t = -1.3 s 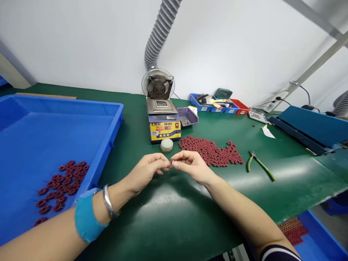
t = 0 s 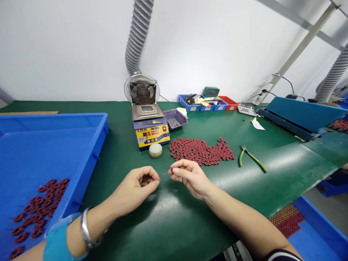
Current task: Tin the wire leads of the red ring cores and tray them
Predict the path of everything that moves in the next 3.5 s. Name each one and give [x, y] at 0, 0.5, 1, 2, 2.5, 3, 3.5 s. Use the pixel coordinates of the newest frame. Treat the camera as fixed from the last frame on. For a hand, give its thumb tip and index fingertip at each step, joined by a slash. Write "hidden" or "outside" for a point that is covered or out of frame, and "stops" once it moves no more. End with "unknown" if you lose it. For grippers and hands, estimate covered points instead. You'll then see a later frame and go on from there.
red ring core with wire leads: [171, 171] [160, 115] [155, 108] [155, 137] [158, 180] outside hidden
left hand: [162, 181]/[159, 184] [156, 184]/[156, 184] [156, 185]/[156, 183] [158, 173]/[155, 166] [165, 185]/[159, 186] outside outside/[14, 249]
right hand: [173, 171]/[172, 168] [157, 115]/[159, 115] [154, 109]/[154, 108] [151, 134]/[156, 133] [163, 188]/[162, 176] [150, 233]/[141, 231] [151, 231]/[143, 230]

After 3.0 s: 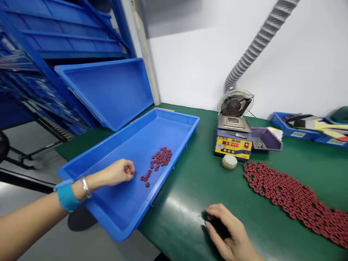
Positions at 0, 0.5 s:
left hand: [134, 177]/[134, 174] [157, 181]/[152, 167]

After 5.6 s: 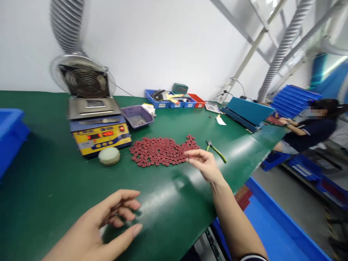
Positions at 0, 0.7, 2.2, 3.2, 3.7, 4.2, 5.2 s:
red ring core with wire leads: hidden [135, 196] [96, 90] [92, 86] [146, 175] [141, 190] hidden
left hand: [140, 217]/[139, 195] [124, 194]/[107, 218] [122, 227]/[130, 186] [121, 212]/[127, 186] [112, 182]/[117, 183] [133, 196]/[128, 209] unknown
right hand: [186, 160]/[184, 156] [115, 218]/[121, 204] [80, 89]/[86, 87] [66, 83]/[75, 90] [127, 179]/[126, 176] [133, 195]/[131, 193] [195, 155]/[195, 152]

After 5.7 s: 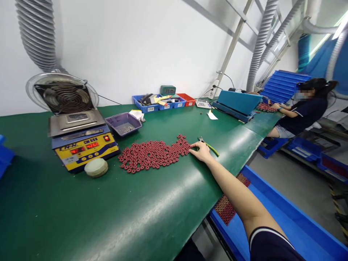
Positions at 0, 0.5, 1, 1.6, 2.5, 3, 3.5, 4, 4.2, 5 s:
red ring core with wire leads: [189, 148] [126, 194] [91, 225] [97, 218] [64, 107] [64, 109] [42, 107] [53, 178] [57, 186] [66, 201]
right hand: [189, 150]/[190, 148] [125, 202]/[126, 193] [90, 236]/[87, 228] [92, 223]/[97, 215] [65, 111]/[66, 112] [68, 116]/[68, 114] [35, 109]/[46, 114] [40, 177]/[58, 176] [44, 191]/[62, 188] [54, 206]/[71, 198]

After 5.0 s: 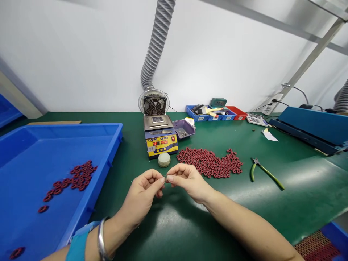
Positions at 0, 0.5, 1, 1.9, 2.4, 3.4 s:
red ring core with wire leads: [167, 178] [170, 176] [170, 181] [168, 182] [168, 187] [164, 112]
left hand: [168, 177]/[164, 184] [159, 176]/[156, 178] [164, 176]/[161, 183] [168, 181]/[164, 185] [154, 167]/[151, 172] [168, 186]/[168, 181]
right hand: [166, 179]/[168, 177] [169, 178]/[171, 175] [165, 188]/[170, 181] [165, 187]/[169, 182] [165, 190]/[169, 186] [163, 116]/[163, 116]

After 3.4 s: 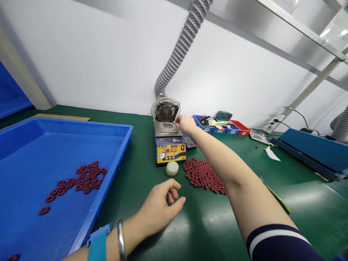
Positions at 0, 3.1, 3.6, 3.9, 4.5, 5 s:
red ring core with wire leads: hidden [185, 207] [191, 207] [195, 207] [178, 124] [170, 118]
right hand: [176, 124]/[175, 124] [182, 220]/[181, 203] unknown

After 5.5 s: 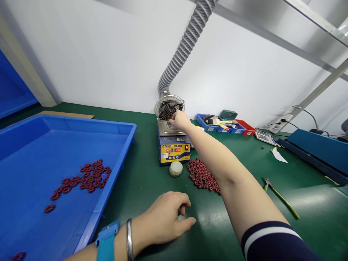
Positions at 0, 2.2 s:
left hand: [194, 222]/[190, 213] [204, 226]/[201, 208]
right hand: [171, 120]/[172, 120] [225, 206]/[225, 203]

